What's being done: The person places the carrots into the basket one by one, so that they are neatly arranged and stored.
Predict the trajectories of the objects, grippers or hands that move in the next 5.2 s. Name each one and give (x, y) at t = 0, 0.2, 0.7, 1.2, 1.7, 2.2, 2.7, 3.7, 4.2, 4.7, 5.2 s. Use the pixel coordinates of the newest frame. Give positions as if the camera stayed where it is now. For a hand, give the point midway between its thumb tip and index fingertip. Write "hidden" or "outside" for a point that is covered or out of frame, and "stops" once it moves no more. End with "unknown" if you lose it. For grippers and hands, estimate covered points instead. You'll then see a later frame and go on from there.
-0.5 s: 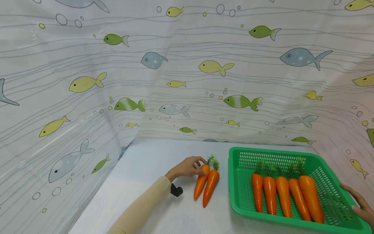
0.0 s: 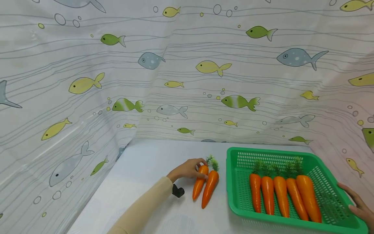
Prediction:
orange carrot with green leaves: (200, 181) (198, 181) (196, 172) (203, 170) (207, 169) (213, 168) (226, 166) (252, 167) (266, 172) (282, 182) (291, 188)
left hand: (204, 173) (203, 173) (199, 162) (203, 159) (207, 157) (214, 155) (226, 153) (251, 152) (266, 158) (282, 169) (289, 174)

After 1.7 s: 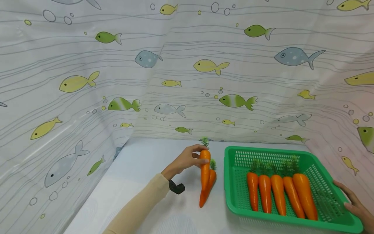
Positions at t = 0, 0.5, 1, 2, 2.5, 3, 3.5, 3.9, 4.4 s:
orange carrot with green leaves: (205, 168) (211, 167) (223, 165) (249, 166) (264, 171) (279, 181) (288, 186) (289, 192) (290, 193)
left hand: (205, 156) (212, 154) (224, 152) (249, 151) (263, 157) (279, 167) (286, 173) (290, 180) (289, 180)

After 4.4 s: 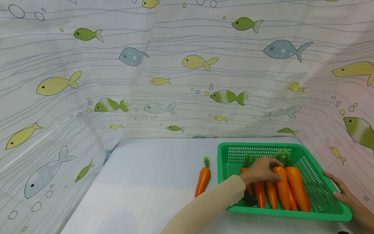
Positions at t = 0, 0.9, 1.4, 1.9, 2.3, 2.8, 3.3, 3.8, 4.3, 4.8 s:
orange carrot with green leaves: (202, 183) (202, 183) (202, 183) (202, 183) (202, 183) (201, 185) (199, 185) (198, 179) (200, 171) (206, 165)
left hand: (281, 175) (257, 157) (226, 154) (209, 162) (204, 170) (206, 175) (205, 175) (200, 167) (199, 157) (204, 151)

